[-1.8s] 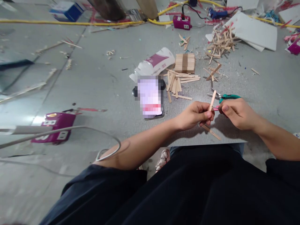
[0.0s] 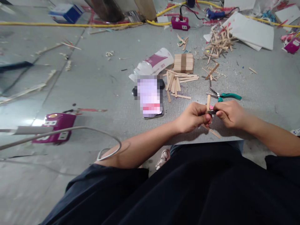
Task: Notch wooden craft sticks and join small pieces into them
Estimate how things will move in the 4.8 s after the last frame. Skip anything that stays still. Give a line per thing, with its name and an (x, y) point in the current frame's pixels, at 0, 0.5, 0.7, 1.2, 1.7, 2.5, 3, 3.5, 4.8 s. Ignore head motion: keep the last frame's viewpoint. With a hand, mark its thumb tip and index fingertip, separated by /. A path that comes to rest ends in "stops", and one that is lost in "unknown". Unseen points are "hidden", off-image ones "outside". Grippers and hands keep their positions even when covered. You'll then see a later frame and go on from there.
wooden craft stick: (208, 105) (209, 100) (208, 100) (208, 103) (207, 100) (210, 98) (209, 101) (211, 96) (218, 106)
black and blue utility knife: (215, 111) (217, 107) (218, 106) (216, 110) (216, 107) (218, 104) (218, 108) (222, 109) (235, 102)
left hand: (218, 120)/(208, 124) (217, 113)/(210, 120) (217, 112)/(210, 120) (218, 117)/(209, 122) (217, 112)/(210, 118) (219, 110)/(211, 117) (218, 111)/(209, 122) (216, 108)/(209, 116) (218, 118)/(202, 121)
right hand: (216, 115)/(218, 117) (217, 110)/(217, 106) (219, 109)/(217, 108) (217, 113)/(218, 112) (216, 109)/(216, 106) (219, 106)/(217, 107) (218, 108)/(221, 113) (222, 106)/(227, 114) (222, 104)/(222, 102)

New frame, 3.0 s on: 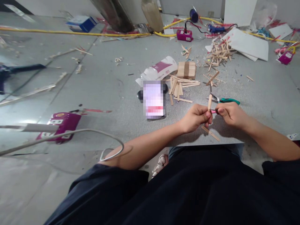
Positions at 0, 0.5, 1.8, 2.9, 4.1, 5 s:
wooden craft stick: (210, 104) (211, 100) (218, 109) (205, 113) (214, 102) (215, 102)
black and blue utility knife: (217, 111) (221, 112) (233, 106) (235, 102) (216, 104) (217, 105)
left hand: (218, 114)/(209, 124) (216, 111)/(209, 118) (218, 120)/(203, 123) (210, 104)/(201, 120) (210, 108)/(209, 116) (211, 111)/(206, 115)
right hand: (217, 111)/(220, 117) (221, 109)/(226, 117) (222, 107)/(222, 106) (224, 103)/(228, 110) (216, 108)/(212, 112) (216, 109)/(211, 110)

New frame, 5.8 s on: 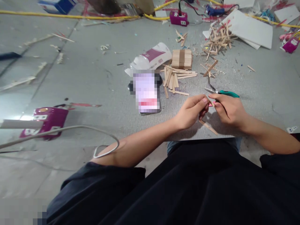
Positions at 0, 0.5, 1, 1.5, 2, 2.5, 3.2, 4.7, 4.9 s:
wooden craft stick: (209, 101) (210, 100) (206, 101) (211, 98) (217, 105) (217, 108) (217, 108) (216, 109) (214, 105)
black and blue utility knife: (215, 104) (230, 89) (214, 101) (221, 105) (220, 115) (219, 117) (219, 119) (220, 116) (221, 111)
left hand: (211, 98)/(205, 110) (201, 100)/(202, 102) (196, 95)/(200, 93) (206, 100)/(204, 105) (218, 112)/(210, 114) (218, 115)/(210, 116) (220, 115)/(211, 121) (219, 120)/(212, 124) (219, 116)/(210, 121)
right hand: (214, 105)/(206, 100) (216, 93)/(222, 98) (214, 104)/(217, 106) (221, 98)/(217, 99) (212, 115)/(212, 113) (212, 116)/(213, 117) (210, 119)/(211, 120) (211, 116)/(216, 117) (215, 112)/(215, 113)

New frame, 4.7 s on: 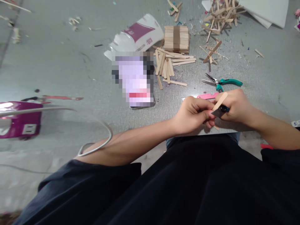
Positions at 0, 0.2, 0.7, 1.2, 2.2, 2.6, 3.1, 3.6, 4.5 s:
wooden craft stick: (219, 103) (217, 98) (216, 94) (216, 95) (213, 90) (212, 86) (217, 93) stops
black and blue utility knife: (222, 110) (223, 105) (224, 102) (224, 102) (222, 99) (226, 96) (224, 103) stops
left hand: (223, 116)/(215, 120) (225, 113)/(212, 117) (223, 106)/(212, 110) (223, 107)/(214, 110) (224, 103)/(211, 109) (222, 99)/(212, 104) (224, 107)/(215, 109) (226, 110)/(214, 112) (226, 107)/(213, 110)
right hand: (212, 110)/(217, 110) (217, 105)/(216, 106) (216, 104)/(218, 105) (216, 104)/(216, 105) (215, 101)/(219, 102) (217, 94)/(223, 99) (216, 105)/(217, 106) (213, 107)/(217, 105) (212, 106)/(217, 106)

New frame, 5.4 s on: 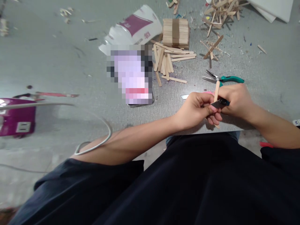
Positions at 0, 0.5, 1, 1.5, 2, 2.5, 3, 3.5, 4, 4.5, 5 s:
wooden craft stick: (217, 93) (217, 88) (217, 91) (216, 91) (213, 87) (214, 83) stops
black and blue utility knife: (222, 103) (224, 99) (224, 102) (223, 103) (224, 97) (225, 88) (219, 93) (218, 94) (218, 94) (225, 91) (219, 95)
left hand: (230, 110)/(217, 113) (225, 104)/(216, 108) (228, 107)/(215, 112) (229, 107)/(217, 111) (222, 101)/(215, 106) (221, 96)/(215, 81) (221, 98)/(217, 82) (225, 100)/(225, 84) (223, 102)/(225, 86) (223, 98)/(222, 82) (223, 99)/(222, 83)
right hand: (210, 106)/(218, 105) (213, 98)/(218, 98) (213, 103)/(220, 105) (211, 100)/(219, 102) (215, 93)/(221, 97) (223, 97)/(221, 98) (220, 97)/(217, 101) (217, 99)/(217, 103) (215, 98)/(219, 106) (222, 93)/(226, 105) (218, 99)/(215, 102)

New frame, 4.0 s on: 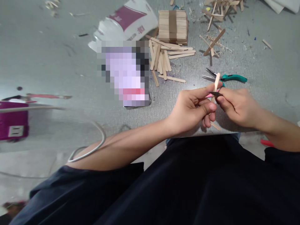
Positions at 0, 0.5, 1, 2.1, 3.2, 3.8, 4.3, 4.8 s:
black and blue utility knife: (219, 96) (227, 93) (220, 97) (221, 91) (221, 94) (221, 100) (220, 101) (220, 105)
left hand: (225, 106)/(226, 87) (225, 102)/(224, 82) (225, 103)/(223, 83) (224, 101)/(228, 82) (226, 106)/(229, 86) (224, 106)/(228, 85) (227, 107)/(231, 87) (229, 114)/(231, 90)
right hand: (216, 100)/(220, 108) (224, 96)/(227, 108) (219, 101)/(216, 104) (220, 95)/(223, 106) (218, 96)/(225, 110) (221, 103)/(217, 103) (221, 105)/(217, 103) (218, 104)/(218, 105)

